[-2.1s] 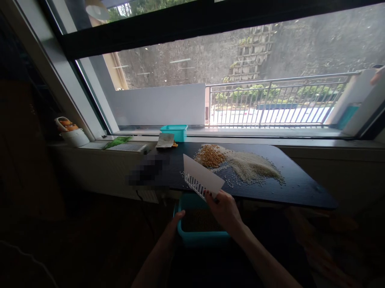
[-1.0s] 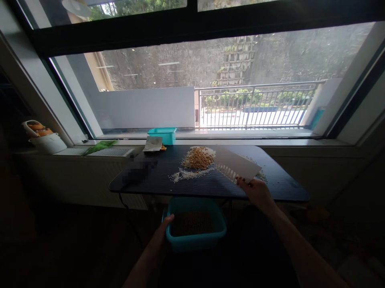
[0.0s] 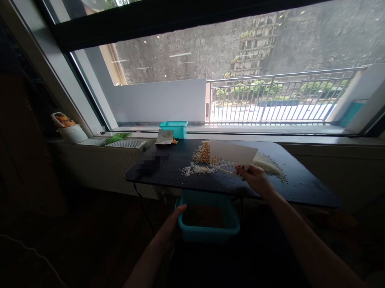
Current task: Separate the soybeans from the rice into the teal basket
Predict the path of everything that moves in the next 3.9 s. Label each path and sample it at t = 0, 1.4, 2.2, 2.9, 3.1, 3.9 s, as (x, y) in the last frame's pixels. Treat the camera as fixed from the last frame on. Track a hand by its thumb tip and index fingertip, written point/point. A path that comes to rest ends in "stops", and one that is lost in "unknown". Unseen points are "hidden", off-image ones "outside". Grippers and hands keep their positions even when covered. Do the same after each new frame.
white slotted plastic scraper: (231, 158) (232, 161) (209, 202) (208, 203) (209, 203) (210, 207)
teal basket with soybeans: (208, 217) (207, 217) (201, 222) stops
left hand: (186, 204)/(193, 205) (185, 205)/(192, 206) (169, 199)/(169, 196) (165, 159)/(155, 155) (160, 156)/(156, 153) (164, 148)/(163, 145)
right hand: (235, 167)/(236, 172) (238, 171)/(239, 176) (217, 212)/(215, 211) (216, 214)/(214, 213) (217, 215)/(214, 212) (217, 216)/(216, 217)

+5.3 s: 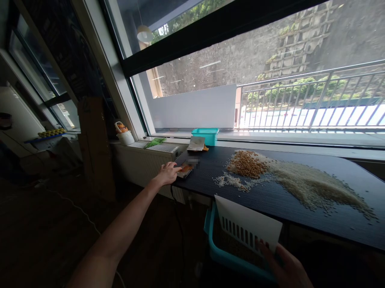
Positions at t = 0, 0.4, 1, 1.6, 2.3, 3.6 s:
left hand: (174, 173)/(182, 169) (180, 173)/(187, 171) (173, 176)/(180, 172) (173, 174)/(180, 169) (179, 174)/(185, 170) (171, 182)/(177, 176)

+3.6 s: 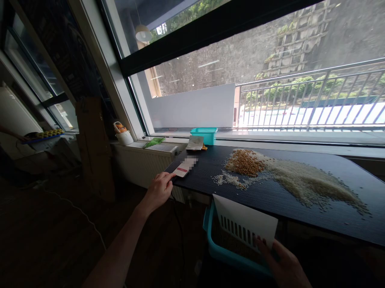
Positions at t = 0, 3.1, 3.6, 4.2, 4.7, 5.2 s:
white slotted plastic scraper: (244, 222) (267, 176) (266, 176) (267, 179) (252, 180) (271, 178)
left hand: (170, 181)/(176, 174) (213, 221)/(219, 227) stops
right hand: (256, 238)/(253, 239) (279, 187)/(276, 194) (278, 185)/(276, 194) (280, 189)/(278, 198) (266, 192)/(264, 201) (284, 189)/(283, 198)

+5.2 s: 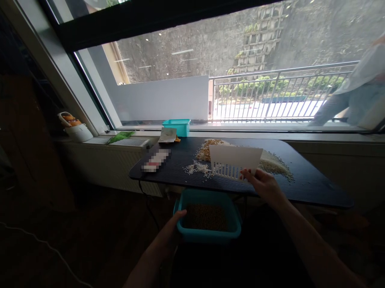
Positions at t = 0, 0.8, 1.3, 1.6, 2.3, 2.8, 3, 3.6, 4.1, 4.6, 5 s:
white slotted plastic scraper: (233, 162) (233, 164) (216, 165) (221, 175) (232, 155) (233, 155) (231, 157) (228, 159) (227, 161) (226, 162) (223, 164)
right hand: (242, 170)/(242, 177) (243, 172)/(243, 180) (227, 173)/(227, 181) (233, 181)/(233, 187) (237, 164)/(235, 170) (238, 162)/(238, 168) (238, 163)/(238, 169) (237, 165)/(236, 171) (237, 168)/(236, 175) (235, 169)/(236, 176) (233, 171)/(234, 178)

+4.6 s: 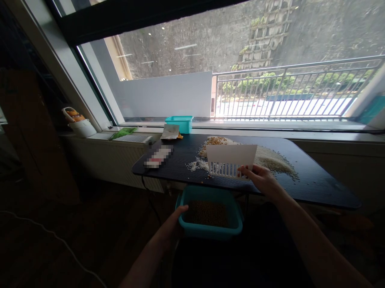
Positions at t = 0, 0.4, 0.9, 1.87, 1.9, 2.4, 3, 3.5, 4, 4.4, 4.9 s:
white slotted plastic scraper: (230, 160) (226, 162) (225, 163) (220, 174) (221, 172) (252, 163) (201, 167) (230, 162) (259, 156) (271, 148) (242, 155)
right hand: (239, 167)/(239, 174) (237, 169)/(237, 176) (237, 170)/(236, 179) (225, 186)/(223, 190) (225, 186)/(224, 189) (252, 173)/(251, 178) (208, 178)/(207, 185) (234, 173)/(233, 179) (261, 166)/(261, 172) (269, 159)/(264, 164) (249, 163)/(247, 167)

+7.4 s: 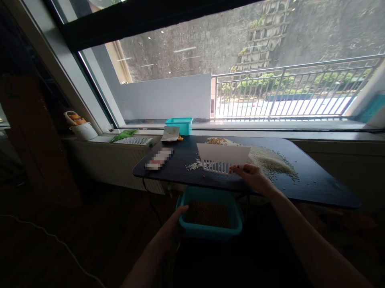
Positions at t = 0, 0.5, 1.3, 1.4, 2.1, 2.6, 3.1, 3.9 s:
white slotted plastic scraper: (223, 158) (214, 150) (205, 156) (202, 156) (202, 155) (201, 158) (195, 183) (194, 161)
teal basket with soybeans: (210, 212) (203, 208) (200, 205) (196, 203) (192, 202) (192, 202) (191, 204) (205, 212)
left hand: (188, 205)/(194, 207) (182, 202)/(190, 206) (179, 199)/(186, 202) (176, 197)/(184, 200) (173, 195)/(180, 198) (173, 195)/(180, 199) (172, 198)/(179, 200) (188, 203)/(195, 207)
right hand: (231, 167)/(231, 173) (221, 159)/(220, 164) (214, 161)/(214, 167) (212, 162)/(212, 167) (211, 161)/(211, 167) (211, 163)/(211, 169) (209, 189)/(206, 193) (198, 171)/(198, 172)

